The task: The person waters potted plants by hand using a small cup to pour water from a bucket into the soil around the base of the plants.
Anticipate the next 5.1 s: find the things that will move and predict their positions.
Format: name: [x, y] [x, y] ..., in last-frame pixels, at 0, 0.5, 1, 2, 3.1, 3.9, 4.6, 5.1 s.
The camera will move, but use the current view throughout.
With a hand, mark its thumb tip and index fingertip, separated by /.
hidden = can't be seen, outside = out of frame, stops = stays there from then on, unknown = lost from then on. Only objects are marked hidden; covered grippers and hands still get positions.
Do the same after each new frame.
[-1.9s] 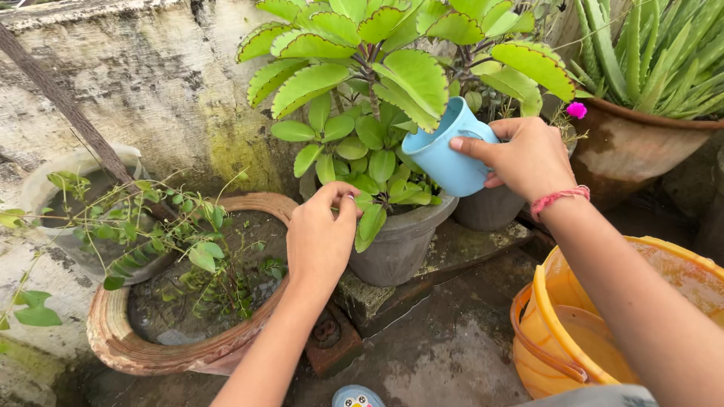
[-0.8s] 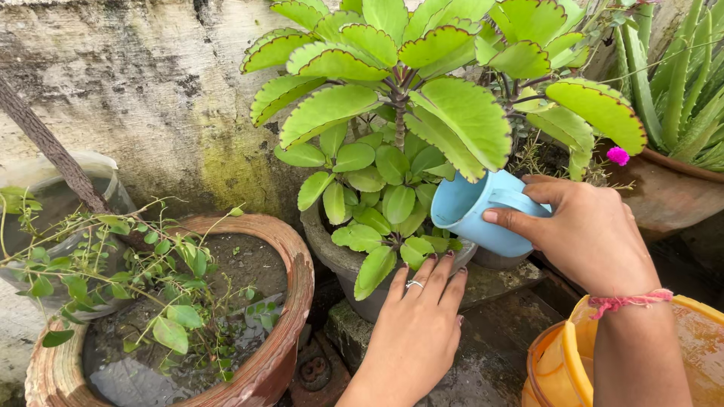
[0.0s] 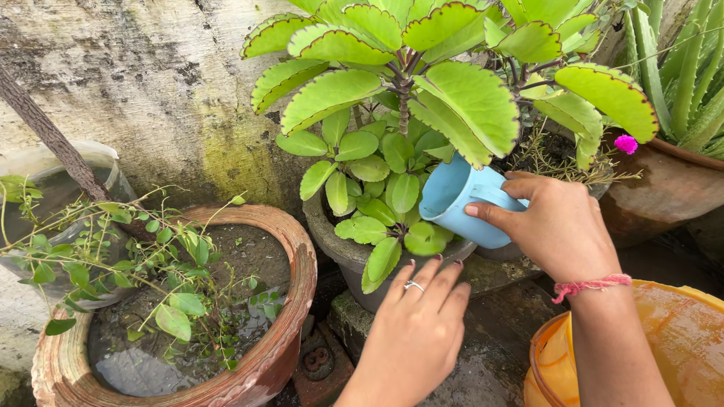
left hand: [457, 318]/[461, 286] [471, 364]/[476, 337] [438, 313]/[429, 265] [434, 314]/[427, 267] stops
right hand: [470, 213]/[505, 194] [464, 222]/[491, 205] [463, 224]/[490, 208] [461, 224]/[487, 205] [456, 226]/[483, 208] [458, 226]/[480, 206] [459, 226]/[483, 207] [458, 228]/[484, 212]

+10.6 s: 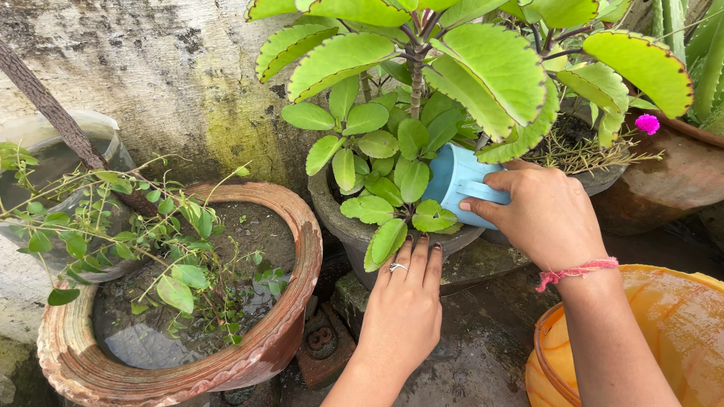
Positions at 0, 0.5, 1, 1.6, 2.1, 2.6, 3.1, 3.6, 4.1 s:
left hand: [431, 296]/[432, 247] [432, 296]/[431, 247] [432, 296]/[431, 248] [432, 296]/[431, 248] [433, 297]/[430, 248] [434, 296]/[431, 248] [434, 296]/[431, 249] [453, 305]/[480, 269] [430, 301]/[446, 264]

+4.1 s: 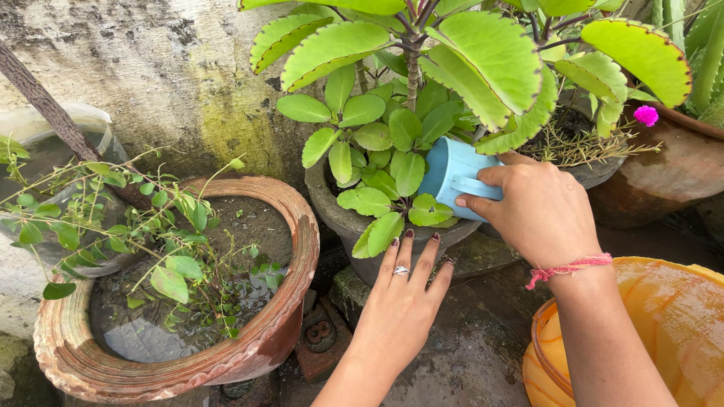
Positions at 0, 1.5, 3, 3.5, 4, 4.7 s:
left hand: [428, 296]/[443, 259] [430, 293]/[427, 263] [429, 297]/[424, 269] stops

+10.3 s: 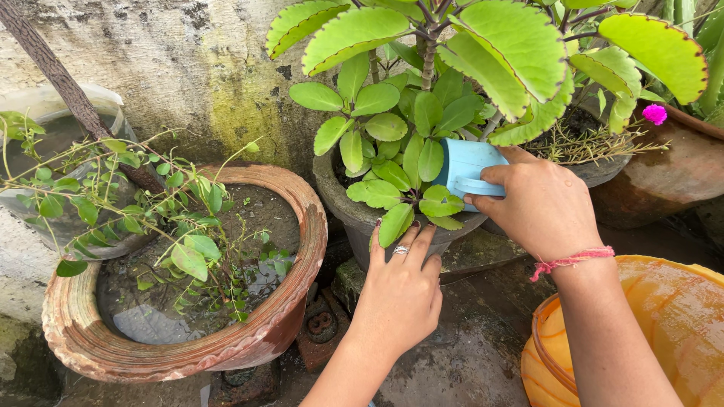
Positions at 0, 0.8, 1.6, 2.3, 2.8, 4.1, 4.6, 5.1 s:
light blue plastic mug: [472, 175] [473, 175] [482, 174] [483, 174] [570, 177] [612, 366] [606, 370] [601, 373]
left hand: [433, 286]/[429, 262] [434, 286]/[429, 262] [434, 285]/[429, 262] [434, 285]/[429, 262] [472, 291]/[467, 253] [594, 342]/[583, 317] [599, 348]/[586, 321] [603, 351]/[590, 322]
right hand: [471, 203]/[483, 181] [473, 206]/[482, 185] [483, 205]/[489, 187] [486, 206]/[492, 190] [631, 175]/[627, 208] [628, 379]/[626, 372] [627, 384]/[621, 377] [626, 387]/[618, 381]

